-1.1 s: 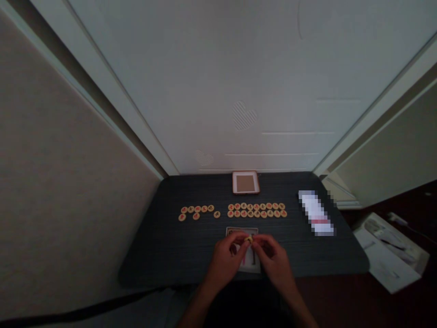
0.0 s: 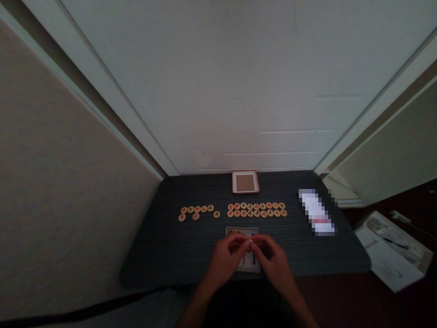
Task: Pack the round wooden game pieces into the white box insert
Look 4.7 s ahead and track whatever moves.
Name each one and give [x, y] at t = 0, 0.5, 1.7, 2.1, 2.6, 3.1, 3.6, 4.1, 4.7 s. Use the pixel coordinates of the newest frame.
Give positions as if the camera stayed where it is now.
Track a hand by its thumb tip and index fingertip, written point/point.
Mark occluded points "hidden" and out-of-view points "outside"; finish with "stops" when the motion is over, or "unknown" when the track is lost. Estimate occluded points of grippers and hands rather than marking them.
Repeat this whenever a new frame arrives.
round wooden game piece: [249, 240] [257, 237] [244, 232] stops
left hand: [250, 244]/[251, 243] [237, 236]/[240, 227] [236, 239]/[240, 230] [236, 239]/[240, 230] [238, 239]/[240, 231] [240, 237]/[240, 229] [244, 238]/[245, 229] [244, 239]/[247, 233] [243, 238]/[246, 232]
right hand: [252, 246]/[250, 241] [259, 239]/[255, 237] [246, 234]/[247, 234] [248, 239]/[244, 233] [249, 240]/[243, 234] [250, 239]/[243, 233] [255, 236]/[253, 230] stops

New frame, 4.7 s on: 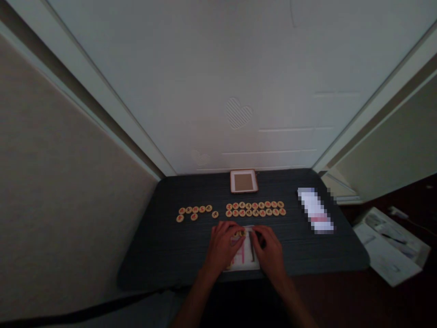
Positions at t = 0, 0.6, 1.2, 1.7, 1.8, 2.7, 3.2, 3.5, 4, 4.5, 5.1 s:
round wooden game piece: [248, 205] [248, 205] [248, 205] [248, 205] [248, 205] [248, 204] [247, 202] [244, 199] [244, 225] [242, 244] [243, 254]
left hand: [242, 238]/[245, 232] [242, 238]/[246, 231] [241, 239]/[245, 231] [240, 220]/[243, 216] [241, 215]/[245, 211] [249, 199]/[248, 199] [248, 199]/[249, 201] [246, 199]/[247, 195] [249, 230]/[246, 222] [241, 242]/[244, 238] [242, 256]/[243, 248]
right hand: [255, 234]/[252, 230] [255, 234]/[252, 231] [254, 234]/[252, 231] [259, 233]/[255, 231] [260, 233]/[256, 231] [261, 231]/[257, 231] [262, 230]/[257, 231] [261, 231]/[257, 231] [263, 234]/[259, 231] [246, 256]/[244, 247] [244, 261]/[241, 248]

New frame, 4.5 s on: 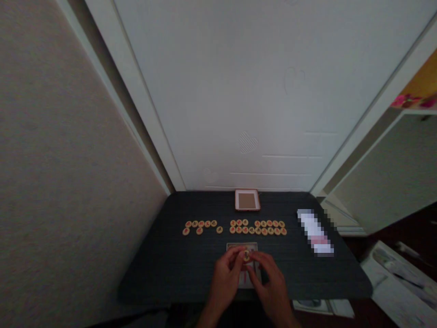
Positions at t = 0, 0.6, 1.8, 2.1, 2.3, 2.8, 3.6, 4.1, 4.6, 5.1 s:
round wooden game piece: [247, 256] [247, 266] [249, 262] [255, 265] [259, 266] [257, 263] [253, 253] stops
left hand: [246, 252]/[248, 251] [246, 266]/[248, 260] [249, 265]/[251, 262] [238, 261]/[240, 257] [224, 260]/[225, 249] [232, 261]/[229, 245] [243, 254]/[242, 247] [251, 254]/[253, 253] [252, 254]/[253, 255] [252, 256]/[253, 252]
right hand: [250, 268]/[248, 258] [248, 274]/[245, 261] [252, 265]/[249, 260] [259, 266]/[255, 259] [263, 268]/[258, 261] [260, 266]/[256, 259] [256, 257]/[254, 254] stops

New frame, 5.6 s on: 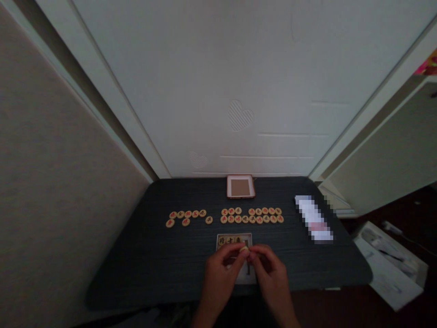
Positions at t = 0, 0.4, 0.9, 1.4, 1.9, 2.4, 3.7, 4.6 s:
round wooden game piece: [245, 251] [247, 249] [247, 249] [247, 249] [252, 248] [249, 246] hidden [247, 237]
left hand: [247, 252]/[247, 247] [246, 254]/[250, 246] [245, 251]/[248, 247] [246, 252]/[248, 247] [223, 243]/[225, 239] [247, 253]/[251, 243] [249, 254]/[249, 252] [248, 243]/[248, 242]
right hand: [251, 255]/[248, 252] [251, 255]/[248, 250] [250, 253]/[246, 249] [251, 254]/[247, 248] [256, 248]/[252, 245] [252, 247]/[250, 245] [258, 247]/[253, 244] [256, 249]/[251, 244]

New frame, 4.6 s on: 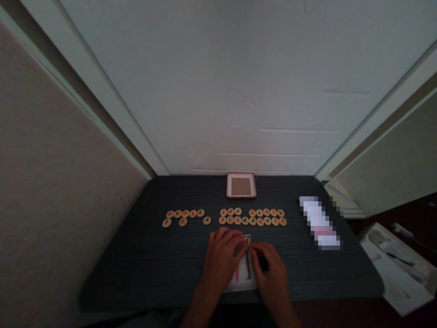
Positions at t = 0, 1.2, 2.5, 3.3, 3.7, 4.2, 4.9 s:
round wooden game piece: [207, 220] [207, 220] [207, 220] [206, 220] [206, 230] [228, 243] [258, 244]
left hand: [247, 247]/[247, 245] [206, 228]/[207, 222] [217, 252]/[219, 245] [205, 225]/[205, 216] [207, 235]/[208, 232] [230, 249]/[227, 240] [238, 247]/[243, 233]
right hand: [255, 253]/[250, 248] [254, 251]/[251, 249] [250, 247]/[245, 240] [255, 248]/[251, 245] [260, 245]/[255, 245] [247, 249]/[245, 243] [257, 247]/[256, 242]

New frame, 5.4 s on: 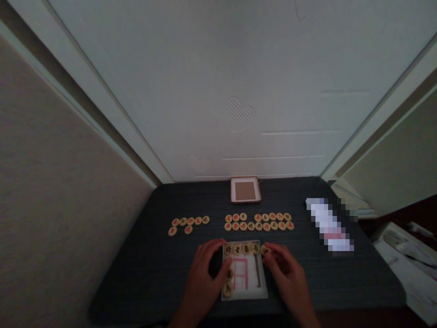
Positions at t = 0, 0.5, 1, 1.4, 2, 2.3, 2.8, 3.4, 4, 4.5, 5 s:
round wooden game piece: [265, 250] [262, 256] [246, 256] [254, 257] [253, 260] [249, 259] [248, 256] [256, 258] [248, 259] [239, 263] [237, 263]
left hand: [226, 259]/[226, 244] [228, 272]/[232, 258] [226, 271]/[231, 261] [224, 270]/[231, 260] stops
right hand: [267, 256]/[264, 247] [260, 260]/[259, 254] [248, 260]/[244, 256] [253, 258]/[248, 252] [250, 261]/[250, 259] [248, 261]/[244, 257] [252, 256]/[245, 251] [255, 261]/[252, 254] [248, 261]/[246, 258] [245, 264]/[241, 263] [243, 270]/[236, 266]

